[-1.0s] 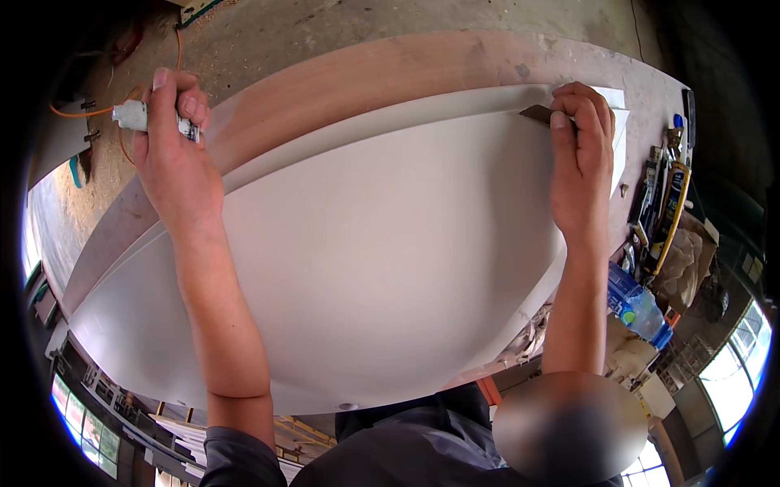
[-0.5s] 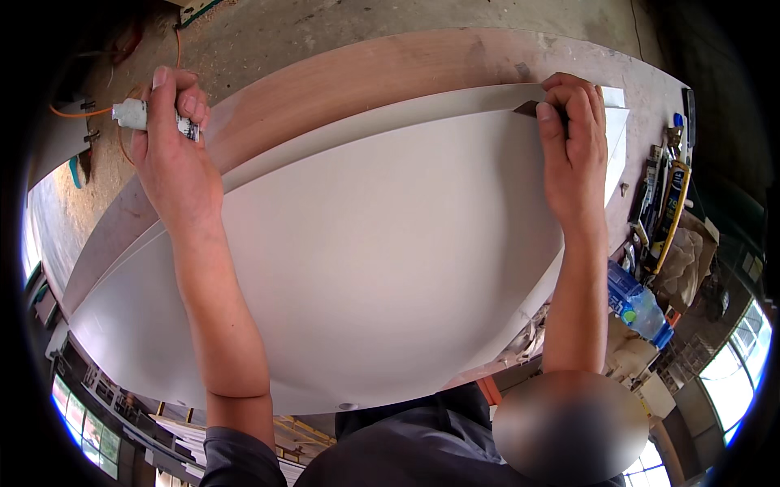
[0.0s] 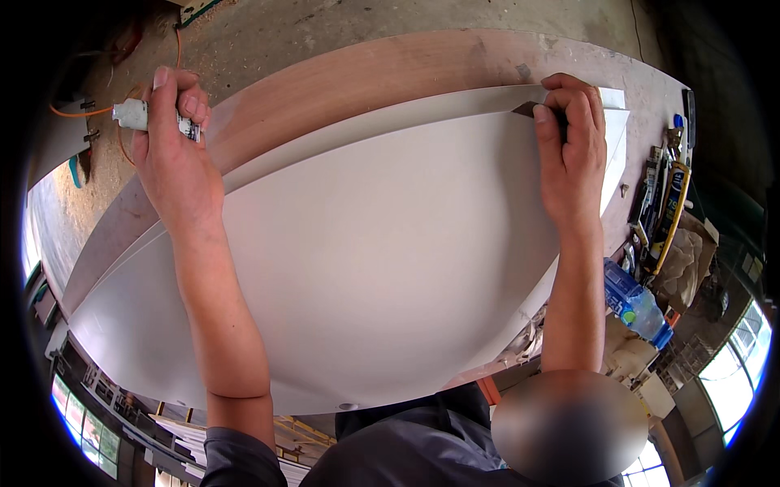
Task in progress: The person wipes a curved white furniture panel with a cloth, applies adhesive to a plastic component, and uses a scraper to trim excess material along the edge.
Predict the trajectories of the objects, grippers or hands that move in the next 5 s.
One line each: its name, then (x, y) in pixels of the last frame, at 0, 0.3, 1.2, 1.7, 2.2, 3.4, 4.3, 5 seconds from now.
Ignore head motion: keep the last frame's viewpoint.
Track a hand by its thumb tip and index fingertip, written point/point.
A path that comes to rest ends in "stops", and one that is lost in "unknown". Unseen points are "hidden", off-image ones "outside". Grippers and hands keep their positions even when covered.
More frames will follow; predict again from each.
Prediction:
flat metal scraper blade: (536, 112) (537, 110) (544, 110) (537, 111) (585, 134) (523, 141) (494, 142) (480, 145)
right hand: (541, 110)/(550, 106) (542, 108)/(552, 105) (544, 113)/(558, 110) (537, 105)/(552, 108) (581, 133)/(591, 133) (520, 160)/(529, 159) (495, 161)/(501, 161) (495, 165)/(500, 164)

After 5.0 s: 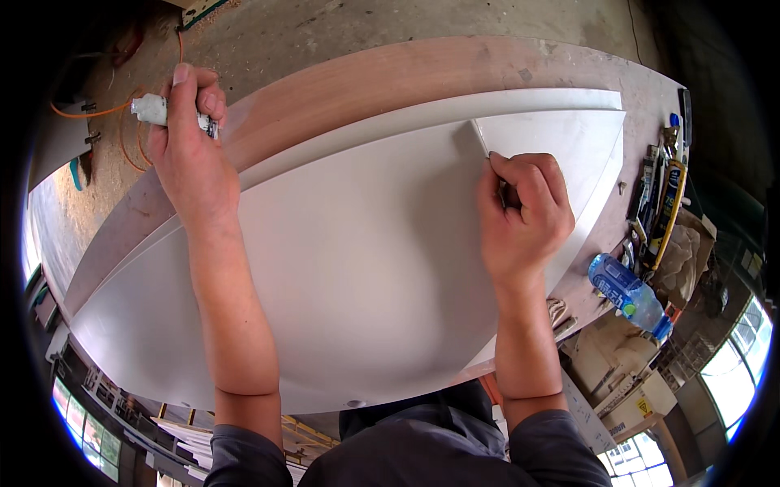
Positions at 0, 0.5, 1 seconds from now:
flat metal scraper blade: (485, 145) (510, 139) (503, 135)
right hand: (500, 164)/(505, 163) (522, 146)/(522, 148) (516, 144)/(522, 148)

